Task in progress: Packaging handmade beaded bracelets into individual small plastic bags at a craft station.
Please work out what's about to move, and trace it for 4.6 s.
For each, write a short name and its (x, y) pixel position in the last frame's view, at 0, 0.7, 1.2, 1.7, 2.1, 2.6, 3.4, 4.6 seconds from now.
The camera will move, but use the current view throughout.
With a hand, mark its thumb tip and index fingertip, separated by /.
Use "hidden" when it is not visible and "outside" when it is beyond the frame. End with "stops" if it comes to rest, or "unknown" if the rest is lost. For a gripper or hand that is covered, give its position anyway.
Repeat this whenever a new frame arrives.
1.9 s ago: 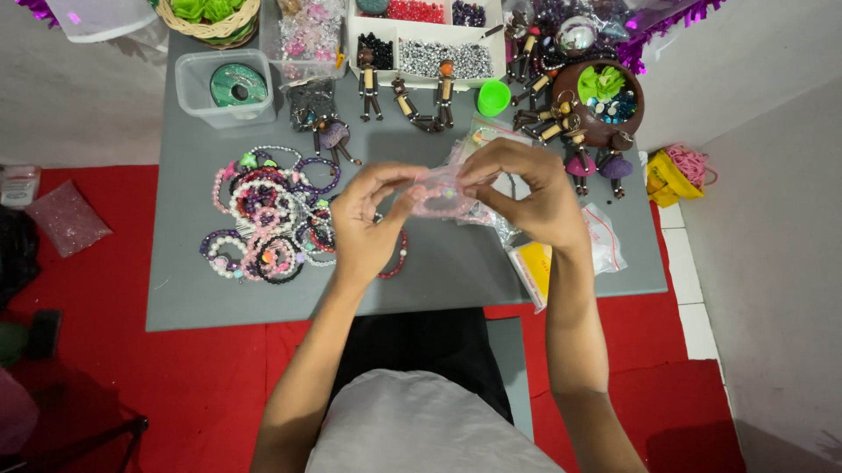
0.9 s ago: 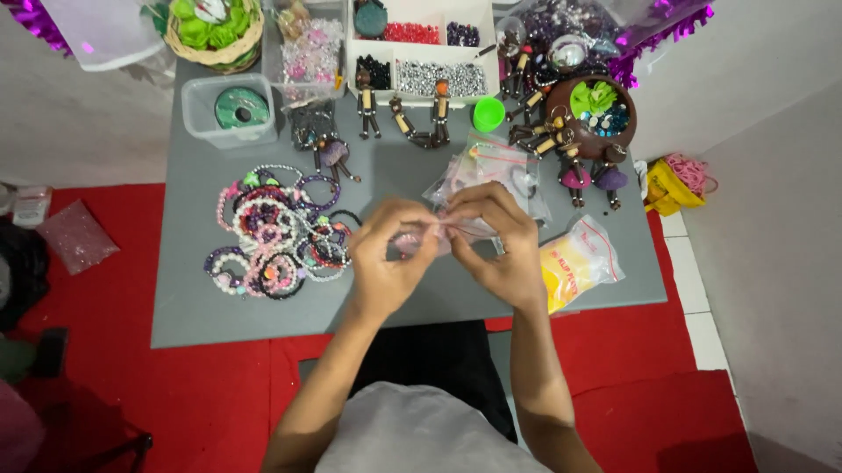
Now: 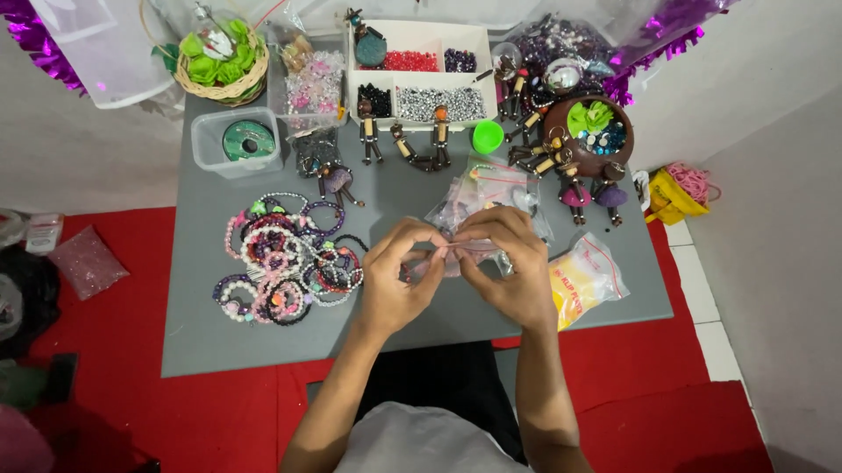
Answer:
left hand: (446, 246)/(447, 244) (445, 249)/(444, 245) (443, 258)/(439, 257) (444, 253)/(443, 251) (445, 250)/(448, 249) (434, 244)/(436, 243) (426, 244)/(429, 244) (421, 243)/(422, 242)

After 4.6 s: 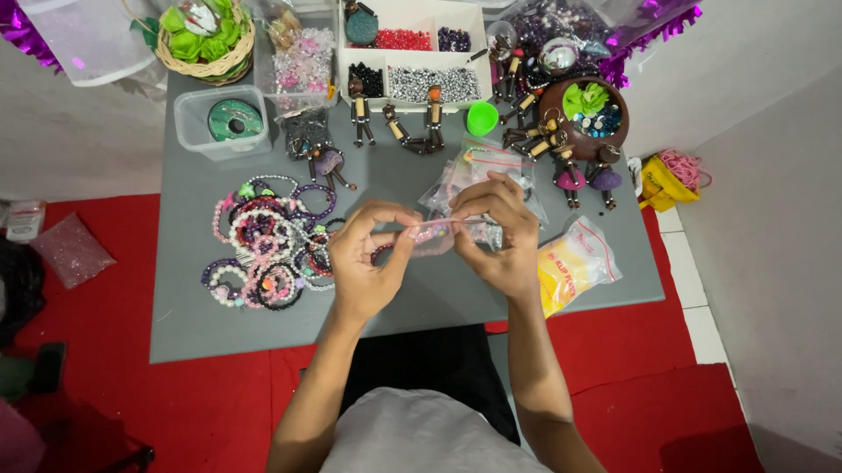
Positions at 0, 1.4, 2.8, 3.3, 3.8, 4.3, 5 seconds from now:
right hand: (449, 223)/(453, 222) (463, 221)/(466, 217) (468, 217)/(469, 217) (461, 221)/(463, 220) (452, 224)/(453, 225) (443, 225)/(444, 226) (435, 231)/(439, 231)

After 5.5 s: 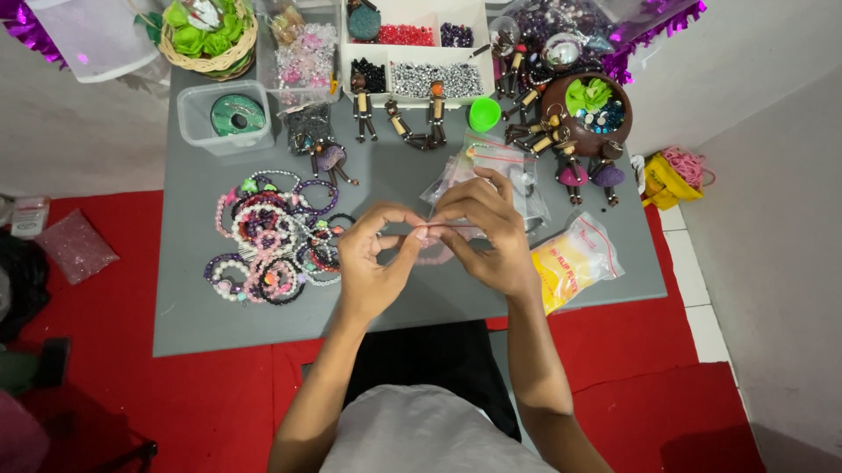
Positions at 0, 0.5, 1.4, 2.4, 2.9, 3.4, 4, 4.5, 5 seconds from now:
clear zip bag with pink bead bracelet: (433, 243) (424, 236) (417, 231) (416, 224) (429, 223) (433, 224) (436, 228) (437, 226) (435, 210)
left hand: (422, 227)/(422, 224) (404, 220)/(408, 219) (385, 211)/(385, 213) (371, 199)/(369, 197) (392, 211)/(378, 189) (413, 211)/(407, 204) (430, 223)/(424, 212) (409, 214)/(405, 206) (408, 213)/(404, 209)
right hand: (429, 225)/(432, 225) (425, 221)/(430, 221) (451, 212)/(457, 214) (445, 231)/(443, 220) (462, 213)/(458, 210) (459, 219)/(450, 213) (448, 211)/(447, 209) (463, 207)/(464, 204) (447, 213)/(459, 180)

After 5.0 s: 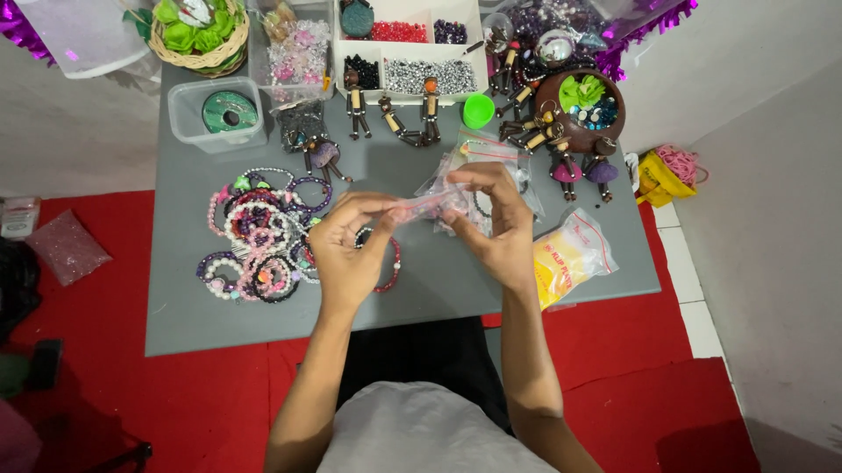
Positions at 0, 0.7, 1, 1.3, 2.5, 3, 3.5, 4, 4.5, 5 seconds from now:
clear zip bag with pink bead bracelet: (430, 206) (426, 226) (427, 227) (424, 228) (422, 226) (421, 227) (436, 207) (425, 210) (435, 219) (431, 224)
left hand: (403, 209)/(399, 205) (419, 217)/(420, 218) (418, 217)/(418, 219) (415, 216)/(412, 219) (399, 211)/(395, 216) (396, 212)/(395, 214) (396, 213)/(389, 190) (432, 214)/(431, 184) (413, 218)/(413, 205) (410, 218)/(413, 213)
right hand: (442, 209)/(454, 176) (424, 217)/(427, 218) (425, 217)/(428, 220) (429, 215)/(433, 216) (455, 208)/(458, 206) (458, 211)/(455, 209) (470, 198)/(466, 191) (450, 203)/(433, 188) (430, 208)/(441, 170) (417, 215)/(423, 212)

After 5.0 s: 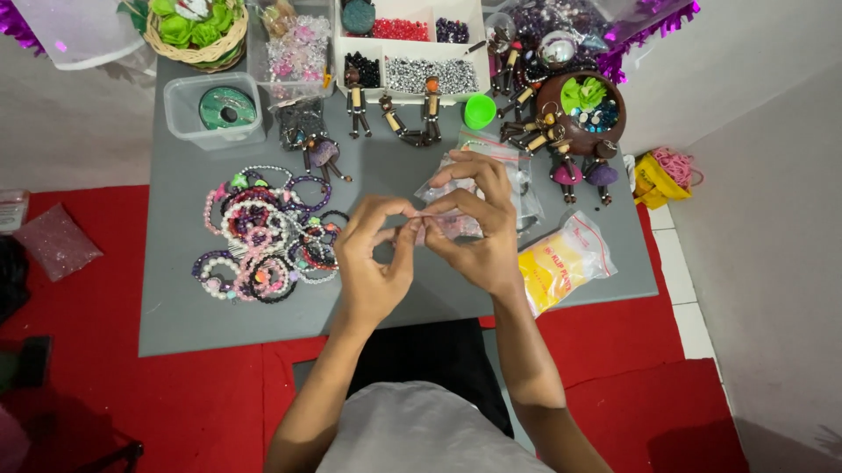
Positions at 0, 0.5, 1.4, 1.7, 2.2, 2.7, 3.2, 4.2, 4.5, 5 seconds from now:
clear zip bag with pink bead bracelet: (434, 226) (425, 232) (423, 223) (428, 226) (499, 189) (514, 180) (503, 199) stops
left hand: (413, 219)/(416, 215) (400, 213)/(407, 212) (391, 207)/(391, 206) (399, 210)/(397, 205) (397, 217)/(394, 200) (396, 222)/(393, 206) (400, 227)/(397, 213) (374, 227)/(373, 215) (368, 236)/(369, 224) (353, 239)/(356, 229)
right hand: (420, 217)/(426, 214) (426, 215)/(426, 208) (462, 210)/(456, 205) (458, 228)/(448, 212) (528, 193)/(522, 186) (537, 172)/(541, 171) (483, 168)/(492, 152) (597, 239)/(602, 241) (603, 237)/(604, 243) (608, 251)/(602, 244)

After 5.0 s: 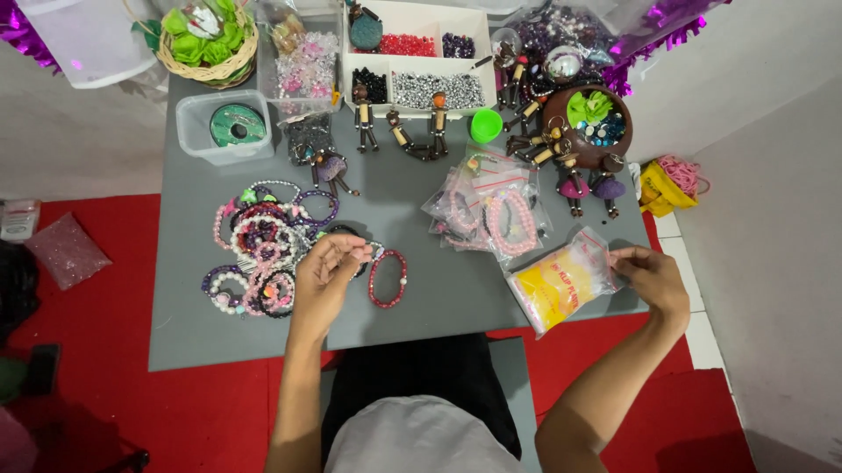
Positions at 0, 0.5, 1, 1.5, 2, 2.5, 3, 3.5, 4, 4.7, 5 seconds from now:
yellow-labelled pack of zip bags: (562, 281) (564, 283) (582, 283) stops
empty clear zip bag: hidden hidden (612, 259) (626, 254) (653, 235) (464, 265) (434, 278) (432, 261) (436, 234) (424, 230) (436, 223)
left hand: (360, 253)/(363, 242) (357, 252)/(358, 242) (356, 250)/(357, 242) (351, 253)/(356, 247) (374, 253)/(376, 243) (455, 273)/(446, 228) (428, 247)/(428, 250) (439, 249)/(422, 235) (454, 261)/(432, 261) (456, 255)/(452, 263) (401, 231)/(366, 199)
right hand: (615, 263)/(608, 256) (602, 273)/(601, 262) (621, 254)/(622, 246) (654, 247)/(660, 244) (694, 237)/(701, 239) (489, 241)/(495, 239) (492, 242)/(467, 226) (460, 264)/(456, 259) (444, 263)/(447, 258) (452, 245)/(445, 248) (453, 250)/(462, 221)

